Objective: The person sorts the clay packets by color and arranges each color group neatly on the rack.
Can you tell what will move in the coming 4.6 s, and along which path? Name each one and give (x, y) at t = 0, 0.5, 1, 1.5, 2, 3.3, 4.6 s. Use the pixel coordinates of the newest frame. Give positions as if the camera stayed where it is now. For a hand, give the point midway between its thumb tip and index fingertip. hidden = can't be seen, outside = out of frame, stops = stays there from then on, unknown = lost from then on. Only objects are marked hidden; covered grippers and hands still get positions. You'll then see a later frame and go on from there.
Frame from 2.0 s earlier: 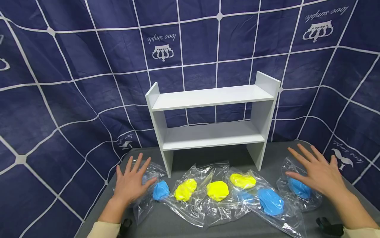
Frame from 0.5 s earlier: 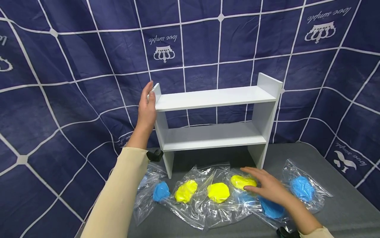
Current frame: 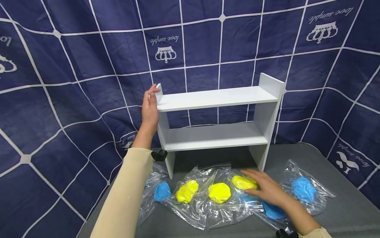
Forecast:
yellow clay packet: (245, 183) (245, 184) (245, 184) (249, 176) (255, 155) (251, 87) (248, 90)
right hand: (243, 183) (242, 187) (241, 187) (245, 179) (252, 158) (250, 87) (256, 84)

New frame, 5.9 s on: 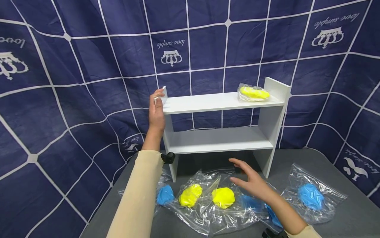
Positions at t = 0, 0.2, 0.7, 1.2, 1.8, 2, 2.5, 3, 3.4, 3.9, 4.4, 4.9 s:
yellow clay packet: (223, 197) (223, 197) (223, 197) (224, 197) (225, 197) (227, 195) (232, 187) (236, 177) (236, 165) (235, 130) (227, 93) (225, 85)
right hand: (229, 170) (225, 181) (223, 198) (222, 200) (225, 199) (226, 197) (232, 189) (237, 180) (239, 167) (240, 132) (230, 94) (227, 84)

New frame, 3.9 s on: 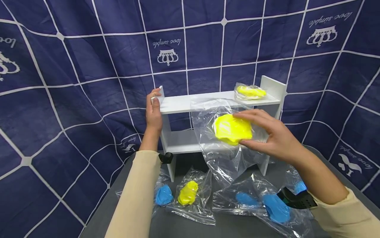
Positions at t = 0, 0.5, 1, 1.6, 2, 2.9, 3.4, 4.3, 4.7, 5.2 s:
yellow clay packet: (232, 129) (224, 93) (222, 84) (222, 91) (221, 95) stops
right hand: (237, 131) (227, 94) (224, 83) (224, 89) (222, 92) (228, 92) (221, 117) (191, 177) (185, 187) (188, 193)

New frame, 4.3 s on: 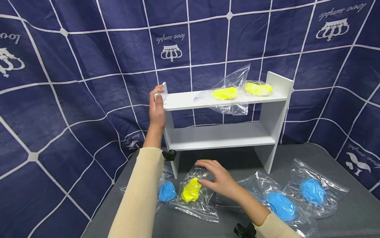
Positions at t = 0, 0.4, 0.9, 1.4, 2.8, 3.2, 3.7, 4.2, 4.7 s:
yellow clay packet: (191, 190) (191, 190) (192, 190) (192, 190) (193, 186) (195, 179) (195, 164) (188, 147) (181, 118)
right hand: (194, 174) (188, 184) (191, 190) (191, 191) (195, 187) (197, 178) (198, 164) (193, 146) (187, 116)

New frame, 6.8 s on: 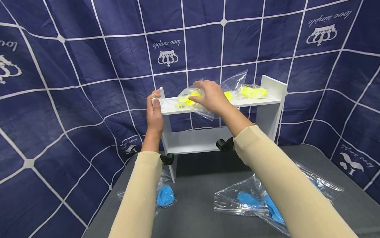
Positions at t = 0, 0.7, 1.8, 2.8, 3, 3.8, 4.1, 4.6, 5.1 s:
small blue clay packet: (248, 200) (248, 200) (248, 200) (248, 200) (248, 200) (250, 196) (249, 197) (247, 193) (249, 182)
right hand: (189, 90) (202, 96) (251, 153) (244, 199) (244, 200) (243, 201) (243, 201) (241, 196) (244, 185)

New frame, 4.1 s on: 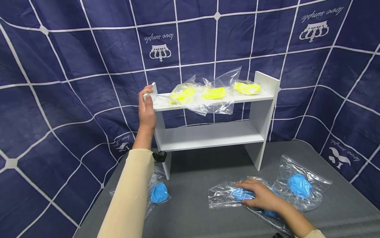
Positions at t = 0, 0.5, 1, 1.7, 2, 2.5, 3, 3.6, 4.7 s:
small blue clay packet: (242, 194) (240, 190) (242, 179) (245, 143) (243, 136) (240, 129) stops
right hand: (236, 197) (234, 192) (237, 181) (241, 145) (238, 135) (239, 130) (239, 129) (239, 130) (251, 152)

